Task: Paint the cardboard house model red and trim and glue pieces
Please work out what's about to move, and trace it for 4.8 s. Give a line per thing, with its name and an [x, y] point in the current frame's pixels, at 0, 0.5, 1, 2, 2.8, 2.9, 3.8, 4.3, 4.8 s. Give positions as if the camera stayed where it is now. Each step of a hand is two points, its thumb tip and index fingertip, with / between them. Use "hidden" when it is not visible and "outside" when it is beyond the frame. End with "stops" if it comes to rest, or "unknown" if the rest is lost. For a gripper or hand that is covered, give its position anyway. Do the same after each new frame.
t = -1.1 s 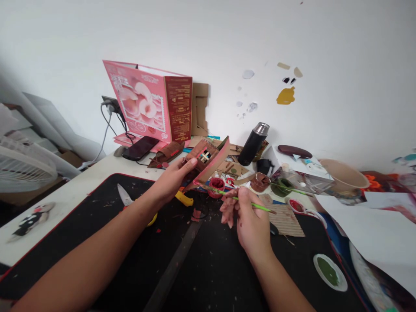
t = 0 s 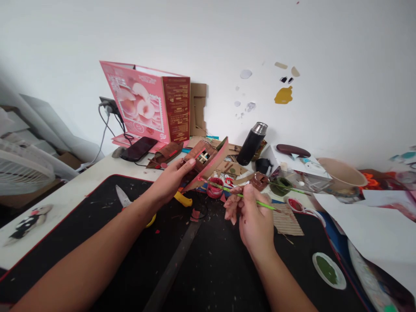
green-handled paintbrush: [239, 194] [235, 198] [245, 194] [240, 196] [223, 202] [231, 201] [224, 203] [231, 201] [231, 201]
right hand: [247, 182]/[230, 193] [240, 185]/[226, 196] [252, 181]/[235, 190] [245, 183]/[230, 195] [227, 191]/[215, 203] [234, 189]/[220, 199] [228, 191]/[215, 203] [233, 188]/[219, 200] [234, 188]/[220, 199]

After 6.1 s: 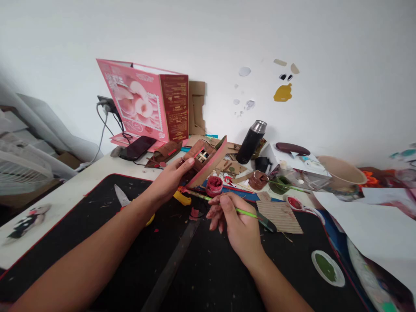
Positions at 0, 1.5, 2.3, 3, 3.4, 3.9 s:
green-handled paintbrush: [221, 204] [220, 205] [225, 202] [237, 200] [227, 201] [226, 202]
right hand: [222, 192]/[209, 205] [219, 195]/[207, 208] [226, 190]/[214, 201] [239, 186]/[223, 198] [228, 190]/[215, 201] [227, 190]/[215, 201]

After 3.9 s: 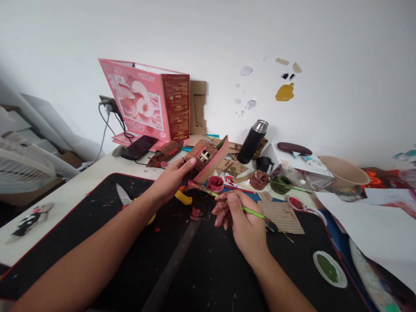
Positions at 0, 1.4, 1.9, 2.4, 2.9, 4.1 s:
green-handled paintbrush: [228, 201] [231, 201] [236, 200] [228, 201] [237, 200] [237, 201]
right hand: [229, 189]/[216, 200] [232, 189]/[218, 200] [237, 187]/[221, 197] [228, 191]/[215, 201] [237, 186]/[222, 198] [237, 187]/[221, 197]

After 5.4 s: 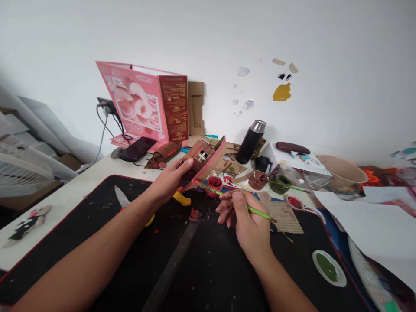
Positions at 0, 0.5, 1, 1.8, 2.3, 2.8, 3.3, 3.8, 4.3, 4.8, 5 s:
green-handled paintbrush: [235, 202] [227, 202] [219, 208] [245, 198] [245, 198] [252, 194] [257, 193] [263, 191] [270, 189] [275, 189] [277, 188]
left hand: [196, 158]/[199, 164] [196, 157]/[199, 165] [197, 158]/[200, 165] [194, 157]/[201, 160] [197, 157]/[204, 160] [197, 159]/[203, 163] [195, 159]/[203, 162] [197, 161]/[203, 162] [198, 161]/[204, 156] [195, 163]/[202, 167] [196, 163]/[203, 166]
right hand: [234, 190]/[220, 199] [227, 192]/[214, 204] [214, 199]/[204, 212] [249, 185]/[230, 196] [250, 184]/[230, 195] [259, 181]/[238, 193] [266, 179]/[246, 189] [273, 177]/[250, 185] [279, 175]/[256, 184] [284, 173]/[260, 182] [286, 173]/[262, 182]

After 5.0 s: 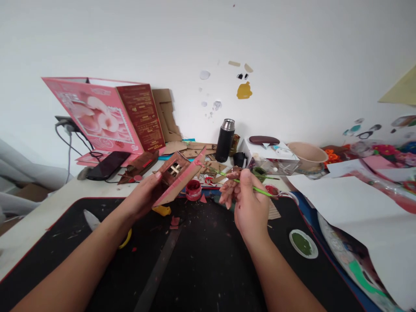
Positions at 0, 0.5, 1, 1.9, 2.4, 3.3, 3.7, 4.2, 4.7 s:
green-handled paintbrush: [240, 182] [243, 180] [245, 177] [244, 178] [246, 176] [244, 178] [246, 176] [241, 180] [244, 178]
right hand: [244, 167]/[229, 178] [247, 166]/[232, 176] [254, 164]/[237, 172] [248, 164]/[234, 173] [257, 162]/[240, 172] [248, 163]/[235, 173] [259, 162]/[239, 173] [245, 165]/[231, 175] [253, 164]/[236, 174]

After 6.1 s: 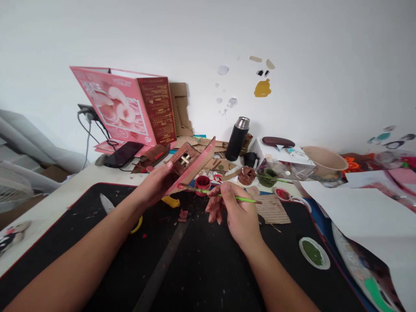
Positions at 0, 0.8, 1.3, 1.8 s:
cardboard house model: [187, 165] [173, 152] [175, 153] [177, 155]
green-handled paintbrush: [222, 195] [226, 193] [257, 174] [223, 173]
left hand: [175, 161]/[186, 162] [162, 151]/[172, 149] [165, 151]/[176, 153] [166, 151]/[177, 150]
right hand: [221, 180]/[208, 196] [227, 176]/[213, 194] [242, 157]/[234, 177] [208, 162]/[209, 178]

